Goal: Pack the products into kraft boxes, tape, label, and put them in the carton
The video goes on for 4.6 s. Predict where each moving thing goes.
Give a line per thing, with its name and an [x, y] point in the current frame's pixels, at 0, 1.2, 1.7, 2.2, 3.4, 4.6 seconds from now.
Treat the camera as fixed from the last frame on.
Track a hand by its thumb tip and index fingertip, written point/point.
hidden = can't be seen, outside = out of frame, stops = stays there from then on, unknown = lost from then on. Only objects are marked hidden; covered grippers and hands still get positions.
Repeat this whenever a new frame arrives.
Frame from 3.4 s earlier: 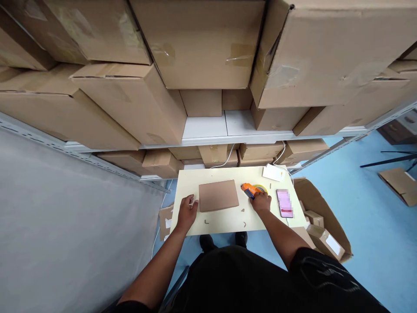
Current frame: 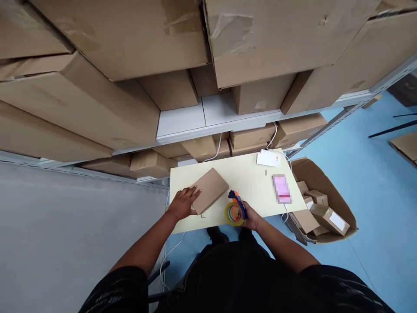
orange and blue tape dispenser: [235, 210] [235, 200] [235, 215] [235, 214] [233, 210] [245, 190]
left hand: [195, 212]/[201, 191] [217, 211]/[213, 189] [223, 206]/[213, 187] [225, 204]/[212, 187] [217, 197]/[208, 180] unknown
right hand: [240, 200]/[231, 208] [238, 191]/[235, 200] [240, 206]/[234, 215] [239, 204]/[232, 211] [238, 203]/[229, 208] [244, 181]/[242, 189]

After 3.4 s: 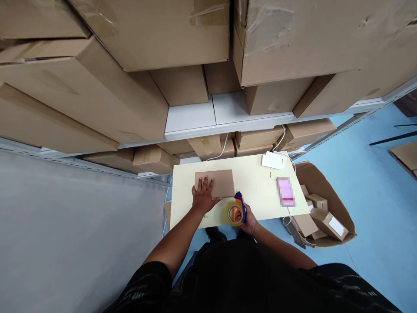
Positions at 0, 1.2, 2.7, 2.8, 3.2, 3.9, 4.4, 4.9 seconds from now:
small kraft box: [214, 184] hidden [218, 188] [218, 186] [210, 189] [210, 198] [215, 198] [217, 188]
orange and blue tape dispenser: [236, 210] [249, 192] hidden [236, 226] [241, 191] [242, 191] [241, 186] [250, 199]
right hand: [241, 203]/[232, 208] [249, 182]/[246, 190] unknown

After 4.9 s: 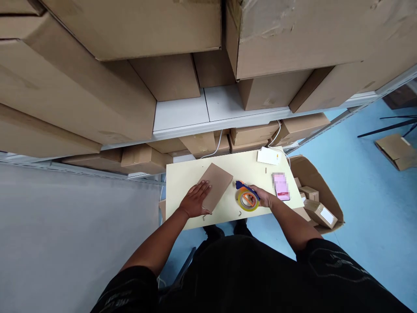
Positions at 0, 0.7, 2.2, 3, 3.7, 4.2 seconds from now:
orange and blue tape dispenser: [247, 197] [242, 205] [228, 227] hidden [260, 193] [260, 193]
left hand: [211, 213]/[211, 186] [220, 211]/[213, 187] [228, 202]/[213, 184] [227, 198]/[213, 186] [201, 199]/[200, 204] [211, 205]/[217, 208]
right hand: [247, 186]/[245, 194] [245, 198]/[240, 208] [220, 221]/[225, 226] unknown

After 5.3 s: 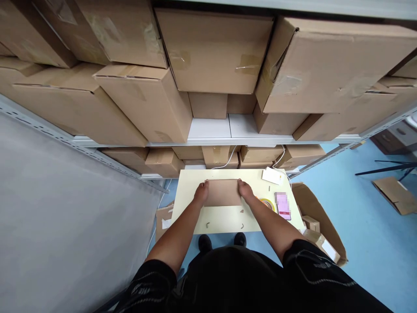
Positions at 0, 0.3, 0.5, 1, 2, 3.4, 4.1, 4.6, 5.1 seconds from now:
white shipping label: [272, 176] [272, 176] [272, 176] [272, 176] [272, 176] [272, 173] [260, 172] [257, 174] [256, 175]
left hand: [208, 180]/[209, 187] [205, 192]/[204, 191] [206, 199]/[203, 194] [202, 198]/[202, 195] [273, 177]/[273, 179] [273, 172]/[272, 174] [262, 168]/[260, 172] [257, 170]/[256, 174] [255, 172]/[254, 175]
right hand: [239, 180]/[237, 187] [242, 190]/[239, 194] [240, 198]/[239, 195] [240, 197]/[240, 194] [291, 187]/[286, 187] [283, 181]/[279, 177] [269, 181]/[267, 171] [265, 182]/[266, 170] [264, 182]/[265, 170]

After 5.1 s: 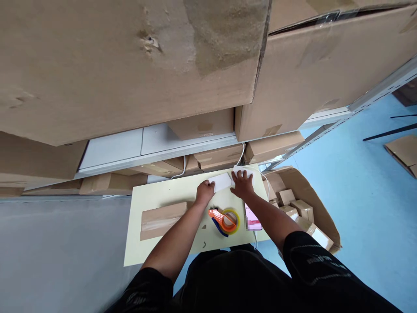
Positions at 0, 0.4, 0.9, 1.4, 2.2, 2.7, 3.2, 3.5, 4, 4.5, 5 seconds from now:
white shipping label: [221, 182] [207, 185] [188, 204] [146, 239] [122, 271] [131, 268] [109, 281] [107, 277] [121, 280] [123, 270] [104, 273]
label backing paper: hidden hidden hidden hidden hidden hidden hidden hidden hidden [141, 277] [106, 268]
left hand: [214, 182]/[213, 187] [201, 188]/[198, 195] [193, 215]/[197, 215] [120, 236]/[131, 232] [92, 272]/[107, 263] [103, 268]/[115, 263] [104, 270]/[120, 262] [117, 269]/[127, 266] [129, 265]/[135, 267] [122, 271]/[124, 273] [81, 288]/[87, 287]
right hand: [231, 189]/[233, 172] [231, 190]/[233, 174] [195, 209]/[195, 206] [158, 240]/[166, 232] [150, 253]/[158, 244] [156, 252]/[164, 244] [151, 249]/[158, 236] [121, 270]/[127, 271] [137, 260]/[139, 264] [144, 252]/[147, 256] [130, 249]/[137, 249]

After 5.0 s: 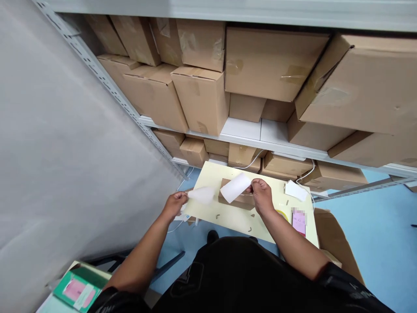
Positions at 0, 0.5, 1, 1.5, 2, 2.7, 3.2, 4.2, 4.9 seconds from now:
small kraft box: [237, 195] [237, 195] [237, 195] [237, 195] [237, 195] [237, 195] [237, 195] [238, 188] [248, 183]
white shipping label: [235, 187] [239, 188] [242, 185] [244, 180] [242, 179] [239, 185] [238, 188] [238, 186] [250, 177]
label backing paper: [201, 195] [169, 192] hidden hidden hidden hidden hidden hidden hidden
left hand: [188, 198]/[188, 200] [165, 192]/[164, 192] [210, 182]/[210, 184] [243, 187]/[241, 189] [235, 184]/[234, 187] [227, 188]/[226, 195] [227, 192]/[226, 197] [220, 189]/[221, 187] [225, 177]/[228, 172]
right hand: [251, 182]/[251, 185] [246, 182]/[246, 185] [248, 181]/[247, 183] [246, 184]/[245, 187] [249, 192]/[248, 197] [249, 194]/[247, 199] [249, 197]/[248, 200] [255, 200]/[253, 194] unknown

